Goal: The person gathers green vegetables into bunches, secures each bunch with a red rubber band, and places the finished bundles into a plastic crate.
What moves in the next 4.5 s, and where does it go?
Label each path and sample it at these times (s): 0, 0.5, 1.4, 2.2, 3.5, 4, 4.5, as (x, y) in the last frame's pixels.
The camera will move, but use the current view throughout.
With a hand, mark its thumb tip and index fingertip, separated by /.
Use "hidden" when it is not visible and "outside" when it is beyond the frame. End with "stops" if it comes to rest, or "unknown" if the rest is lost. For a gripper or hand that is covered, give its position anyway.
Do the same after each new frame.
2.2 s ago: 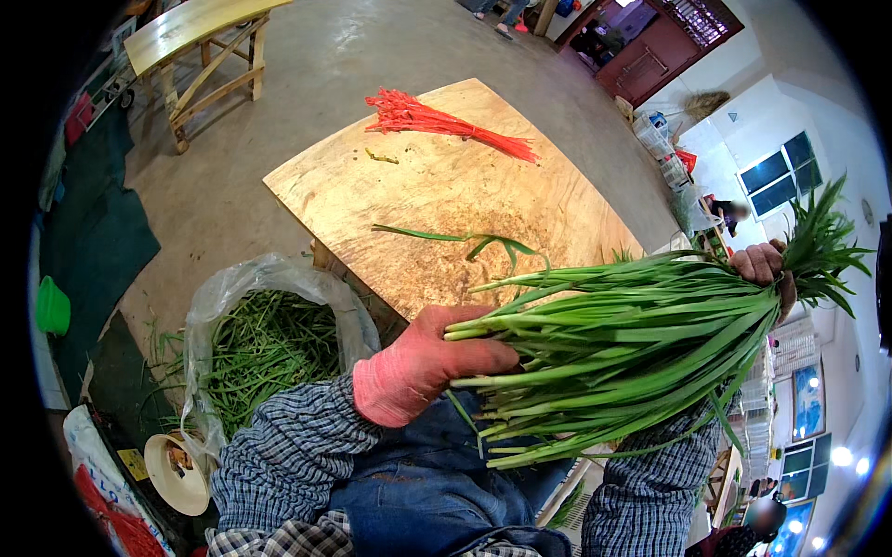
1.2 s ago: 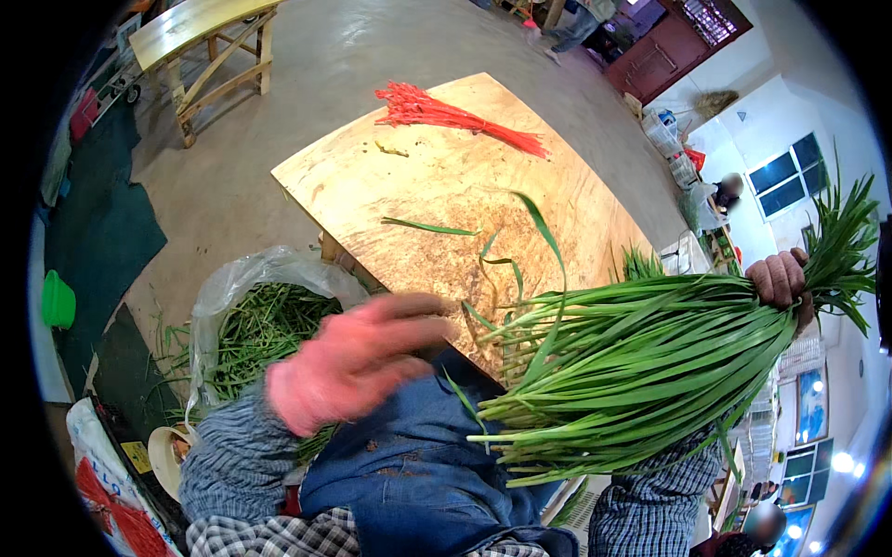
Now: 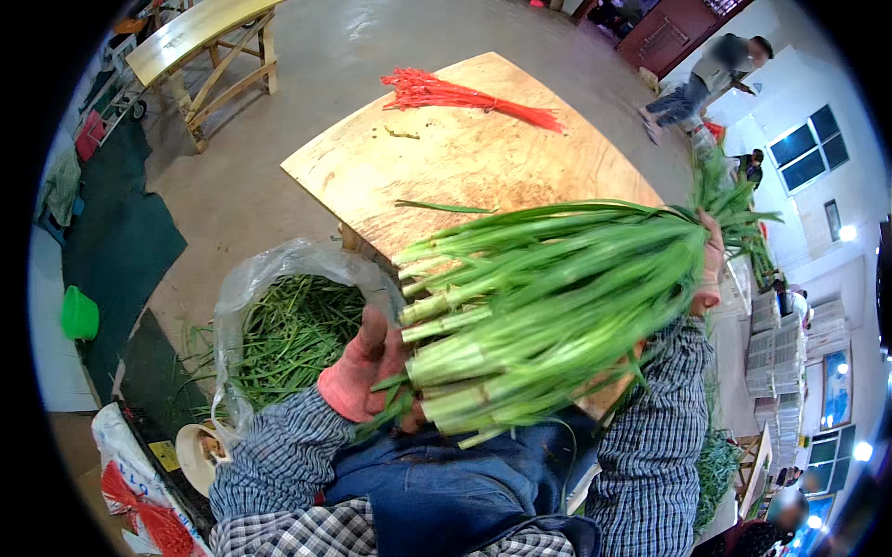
bunch of green garlic chives: (574, 292) (542, 277) (537, 261) (527, 264) (554, 242) (607, 224) (608, 202)
left hand: (381, 347)/(444, 329) (274, 366)/(280, 368) (345, 352)/(366, 339) (461, 363)/(480, 346) (472, 345)/(480, 338) (278, 371)/(279, 360) (465, 290)/(461, 245)
right hand: (702, 211)/(687, 208) (654, 229)/(642, 226) (665, 223)/(665, 221) (652, 226)/(643, 216) (679, 218)/(660, 209) (717, 230)/(706, 221) (724, 218)/(712, 205)

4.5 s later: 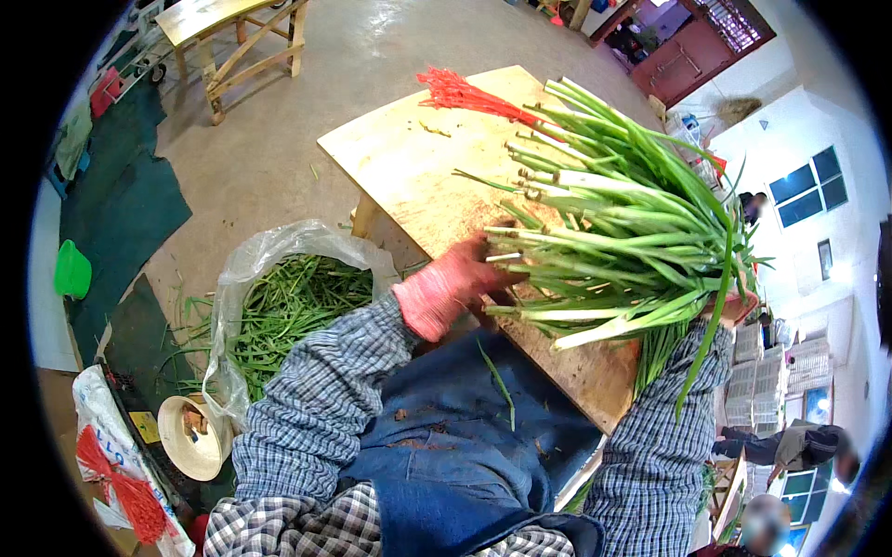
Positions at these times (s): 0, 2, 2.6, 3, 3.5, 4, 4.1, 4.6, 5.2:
bunch of green garlic chives: (634, 230) (607, 250) (623, 277) (638, 291) (633, 303) (631, 316) (633, 319) (629, 329) (623, 327)
left hand: (517, 281)/(514, 243) (511, 320)/(534, 305) (387, 331)/(388, 296) (482, 348)/(504, 329) (537, 238)/(550, 238) (327, 314)/(325, 299) (378, 318)/(376, 292) (469, 317)/(470, 310) (517, 316)/(546, 295)
right hand: (735, 254)/(725, 242) (706, 253)/(696, 240) (711, 269)/(704, 255) (714, 269)/(709, 254) (718, 275)/(716, 259) (727, 275)/(715, 279) (732, 280)/(720, 284) (742, 287)/(729, 284) (735, 275)/(722, 251)

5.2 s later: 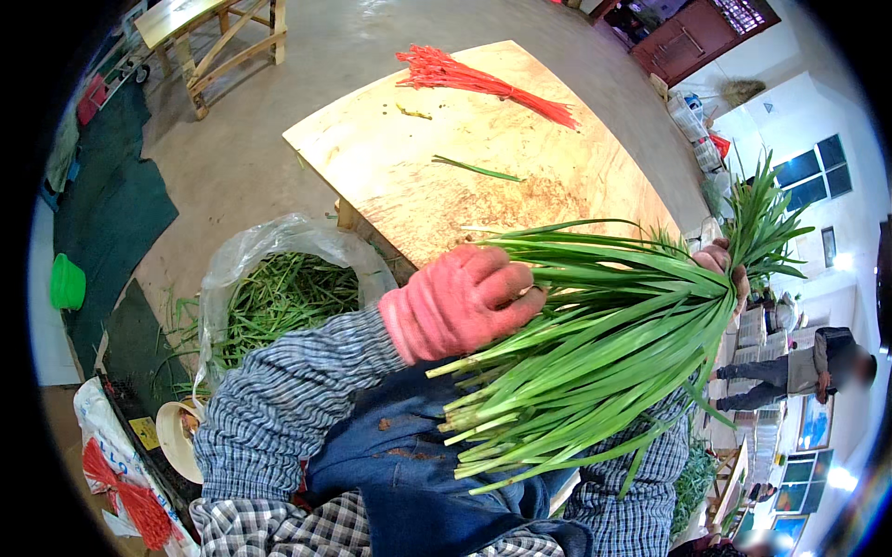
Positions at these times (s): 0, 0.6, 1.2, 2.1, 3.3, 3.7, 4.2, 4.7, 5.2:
bunch of green garlic chives: (620, 327) (625, 346) (623, 348) (622, 346) (635, 344) (621, 338) (628, 336) (623, 339) (625, 345)
left hand: (497, 321)/(530, 299) (354, 334)/(364, 314) (443, 354)/(450, 344) (454, 381)/(456, 364) (514, 400)/(516, 393) (455, 393)/(462, 391) (509, 379)/(527, 346) (514, 369)/(530, 332) (400, 377)/(407, 366)
right hand: (747, 275)/(734, 247) (751, 286)/(736, 253) (754, 285)/(737, 247) (763, 292)/(754, 274) (767, 305)/(763, 260) (757, 305)/(748, 291) (762, 307)/(756, 273) (757, 310)/(752, 269) (765, 304)/(755, 284)

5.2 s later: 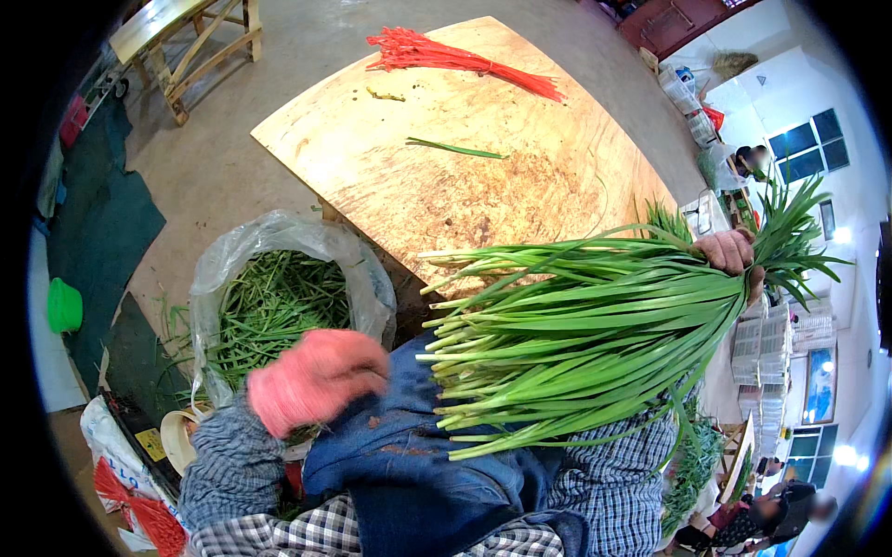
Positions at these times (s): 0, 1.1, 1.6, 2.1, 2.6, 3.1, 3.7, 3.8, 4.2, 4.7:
bunch of green garlic chives: (613, 323) (601, 312) (629, 334) (634, 342) (640, 343) (621, 341) (530, 292) (523, 287) stops
left hand: (375, 376)/(381, 364) (482, 321)/(482, 280) (390, 314)/(397, 291) (458, 404)/(454, 331) (451, 354)/(455, 329) (431, 378)/(435, 365) (330, 313)/(332, 310) (325, 306)/(327, 302) (386, 346)/(400, 327) (435, 326)/(433, 316)
right hand: (761, 273)/(749, 253) (750, 269)/(740, 227) (774, 314)/(774, 272) (781, 321)/(782, 277) (789, 325)/(790, 279) (779, 281)/(770, 269) (636, 200)/(630, 203) (622, 197)/(620, 200) (629, 215)/(618, 211) (635, 214)/(620, 209)

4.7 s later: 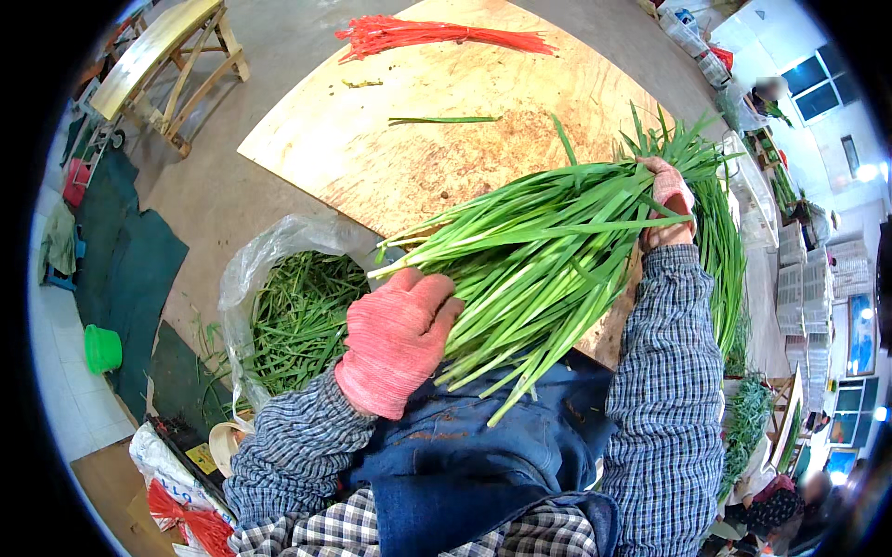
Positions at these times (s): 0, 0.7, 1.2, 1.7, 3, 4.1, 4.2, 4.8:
bunch of green garlic chives: (551, 251) (556, 248) (572, 257) (585, 258) (580, 249) (585, 248) (585, 248) (585, 261)
left hand: (446, 305)/(443, 294) (427, 338)/(430, 326) (485, 381)/(492, 344) (489, 389)/(487, 351) (408, 321)/(411, 297) (422, 305)/(425, 298) (422, 304)/(425, 299) (272, 354)/(275, 345)
right hand: (655, 160)/(639, 157) (654, 160)/(642, 160) (672, 176)/(660, 176) (682, 192)/(673, 190) (685, 198)/(674, 196) (693, 202)/(682, 200) (693, 202)/(683, 200) (701, 197)/(685, 187)

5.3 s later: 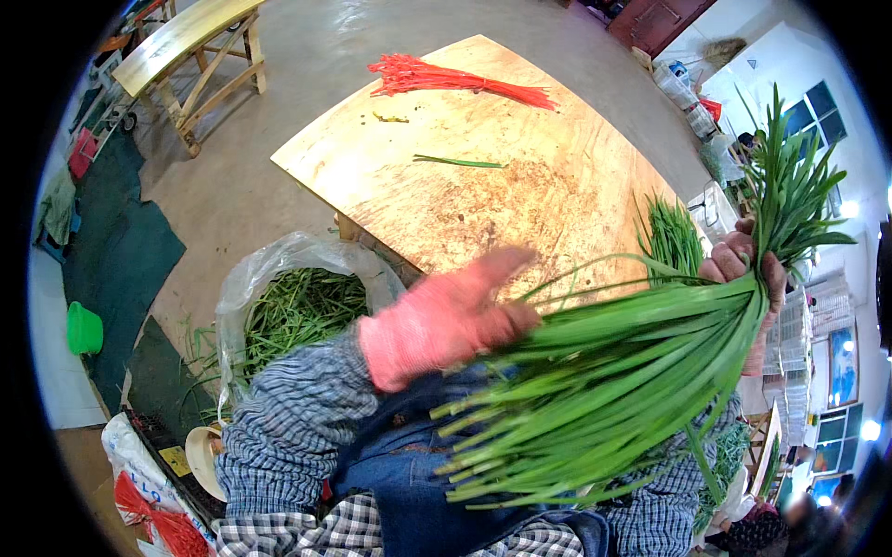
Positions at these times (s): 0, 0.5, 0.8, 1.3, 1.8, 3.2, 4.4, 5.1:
bunch of green garlic chives: (648, 362) (553, 308) (561, 303) (565, 318) (556, 319) (572, 323) (568, 312) (552, 301)
left hand: (524, 321)/(515, 266) (495, 352)/(515, 357) (489, 350)/(500, 333) (502, 350)/(497, 344) (497, 352)/(494, 347) (525, 378)/(522, 366) (542, 419)/(521, 406) (584, 164)/(595, 153)
right hand: (765, 250)/(739, 217) (599, 214)/(587, 206) (672, 209)/(667, 177) (603, 416)/(580, 419) (556, 416)/(561, 407) (553, 420)/(527, 392) (536, 435)/(518, 414) (501, 462)/(500, 429)

